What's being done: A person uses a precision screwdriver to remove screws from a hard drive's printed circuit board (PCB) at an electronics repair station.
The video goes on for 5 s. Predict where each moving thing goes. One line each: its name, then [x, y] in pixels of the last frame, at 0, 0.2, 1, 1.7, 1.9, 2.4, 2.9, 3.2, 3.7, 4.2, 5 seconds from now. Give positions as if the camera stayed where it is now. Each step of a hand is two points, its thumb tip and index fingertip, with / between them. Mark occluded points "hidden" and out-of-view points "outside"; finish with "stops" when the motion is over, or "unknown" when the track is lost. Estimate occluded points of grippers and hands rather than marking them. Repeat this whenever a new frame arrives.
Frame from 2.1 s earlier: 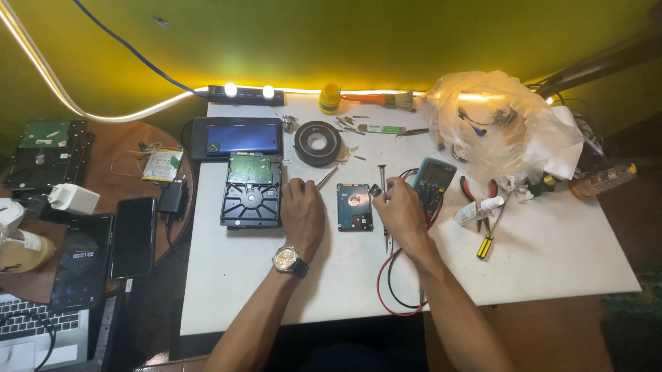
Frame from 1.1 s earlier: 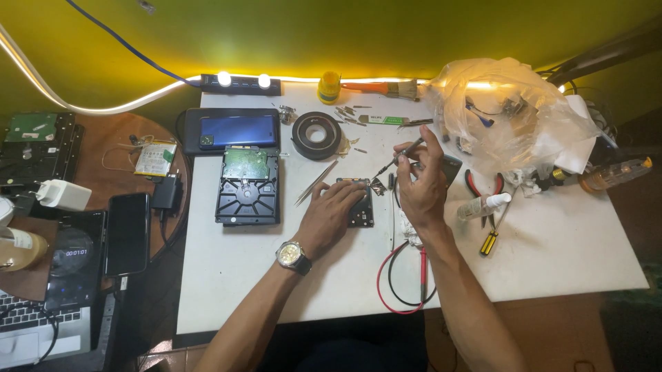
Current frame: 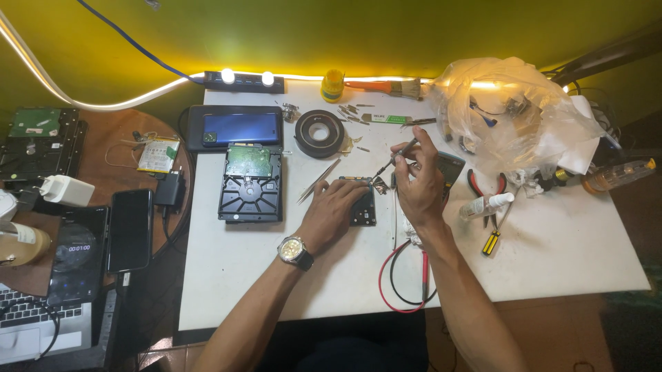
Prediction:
silver precision screwdriver with black cap: [397, 156] [391, 159] [389, 163] [394, 164] [393, 158] [402, 162] [402, 162] [418, 160] [425, 173] [432, 192] [430, 192]
right hand: [402, 158]/[418, 128] [394, 163]/[406, 132] [386, 171]/[401, 144] [391, 169]/[416, 143] [387, 160]/[411, 132] [399, 163]/[434, 138] [398, 163]/[432, 139] [415, 157]/[461, 138] [416, 169]/[462, 164] [420, 183]/[463, 187] [419, 184]/[462, 187]

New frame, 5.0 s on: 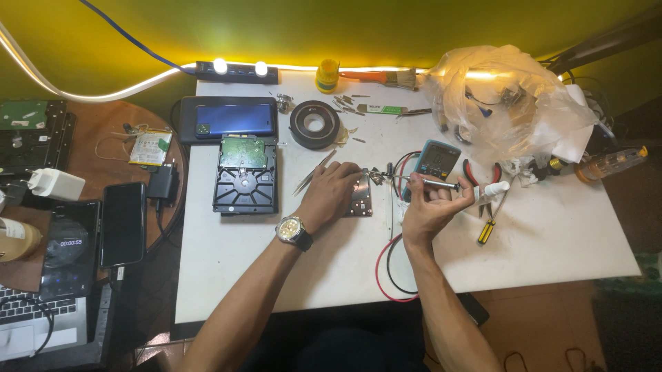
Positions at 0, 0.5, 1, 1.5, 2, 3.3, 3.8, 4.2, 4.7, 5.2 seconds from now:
silver precision screwdriver with black cap: [426, 182] [423, 180] [398, 168] [399, 165] [398, 167] [409, 176] [410, 176] [412, 176] [408, 169] [406, 167]
right hand: [415, 174]/[458, 176] [415, 172]/[459, 172] [389, 169]/[418, 154] [393, 166]/[427, 149] [392, 167]/[423, 150] [402, 178]/[438, 173] [402, 178]/[438, 171] [405, 176]/[444, 169] [404, 169]/[445, 157] [402, 169]/[440, 155]

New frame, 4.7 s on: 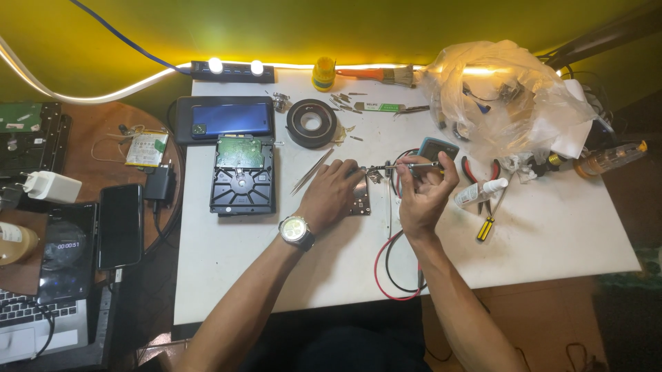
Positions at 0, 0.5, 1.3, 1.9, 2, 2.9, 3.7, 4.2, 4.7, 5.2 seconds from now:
silver precision screwdriver with black cap: [405, 166] [404, 165] [405, 165] [410, 166] [411, 166] [427, 170] [452, 170] [448, 170] [444, 161] [401, 148]
left hand: [345, 191]/[362, 176] [345, 190]/[362, 175] [346, 190]/[363, 174] [355, 179]/[358, 173] [355, 179]/[359, 175] [367, 169]/[371, 163] [360, 176]/[352, 161] [363, 178]/[355, 163] [371, 185]/[365, 163] [360, 180]/[359, 172]
right hand: [401, 167]/[442, 154] [399, 167]/[437, 152] [401, 166]/[438, 151] [407, 165]/[449, 154] [407, 166]/[448, 154] [425, 169]/[476, 161] [451, 166]/[533, 156] [436, 169]/[522, 153] [436, 159]/[519, 138] [397, 149]/[429, 120]

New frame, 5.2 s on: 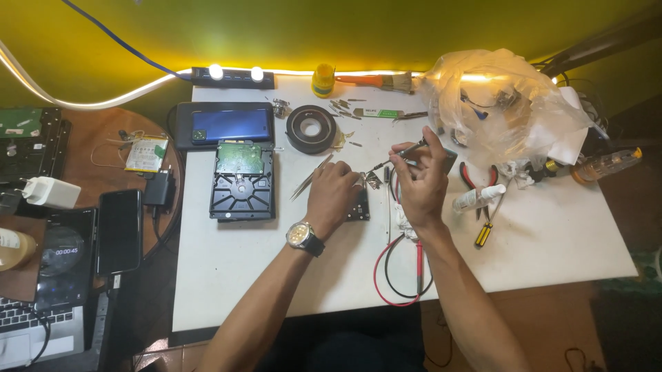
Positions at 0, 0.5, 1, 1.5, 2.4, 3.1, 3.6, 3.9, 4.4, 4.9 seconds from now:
silver precision screwdriver with black cap: [399, 155] [393, 158] [392, 157] [388, 157] [375, 153] [381, 151] [374, 149] [378, 148] stops
right hand: [395, 156]/[427, 127] [390, 158]/[422, 127] [389, 158]/[421, 128] [387, 158]/[414, 129] [370, 154]/[386, 119] [373, 150]/[393, 118] [369, 153]/[380, 116] [372, 150]/[389, 116] [372, 151]/[385, 117] [377, 152]/[392, 121]

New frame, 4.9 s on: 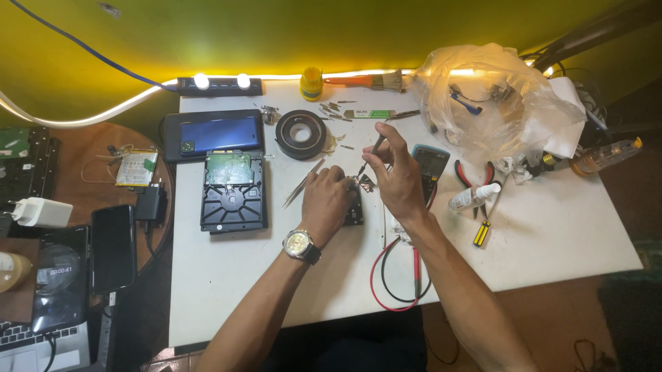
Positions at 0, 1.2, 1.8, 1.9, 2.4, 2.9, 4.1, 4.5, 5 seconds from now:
silver precision screwdriver with black cap: [370, 155] [358, 148] [353, 151] [353, 151] [351, 150] [350, 151] [383, 149] [381, 166] [376, 171]
left hand: [351, 192]/[351, 182] [324, 193]/[324, 188] [326, 197]/[330, 188] [326, 197]/[331, 189] [326, 195]/[329, 189] [327, 195]/[330, 189] [331, 181]/[331, 174] [341, 176]/[339, 174] [377, 146]/[374, 148]
right hand: [367, 155]/[380, 124] [351, 150]/[387, 116] [345, 155]/[386, 118] [343, 157]/[386, 117] [341, 156]/[382, 115] [340, 157]/[381, 116] [364, 154]/[429, 120] [388, 162]/[423, 165] [382, 192]/[380, 189]

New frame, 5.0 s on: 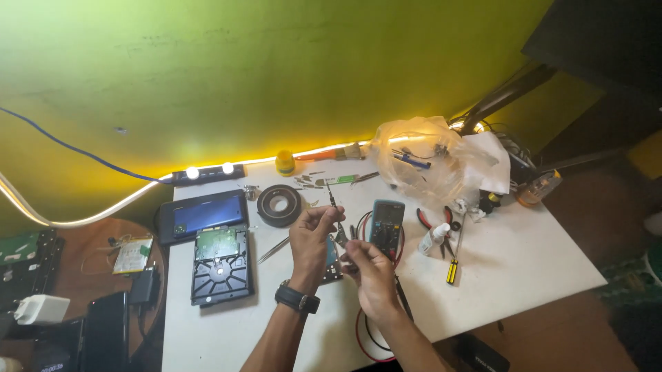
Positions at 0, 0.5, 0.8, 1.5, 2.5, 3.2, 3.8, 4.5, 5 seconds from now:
silver precision screwdriver with black cap: [340, 228] [337, 236] [335, 236] [368, 234] [343, 239] [343, 238] [345, 237] [353, 232] [344, 233]
left hand: [334, 208]/[334, 210] [336, 229]/[334, 231] [338, 236]/[332, 237] [328, 224]/[322, 228] [324, 220]/[321, 223] [320, 218]/[317, 219] [307, 228]/[310, 230] [296, 248]/[298, 243] [305, 250]/[306, 243]
right hand: [349, 246]/[349, 244] [340, 242]/[337, 249] [343, 236]/[344, 226] [350, 231]/[349, 230] [342, 228]/[328, 226] [334, 238]/[329, 221] [346, 241]/[352, 225] [355, 232]/[367, 217] [340, 235]/[359, 221]

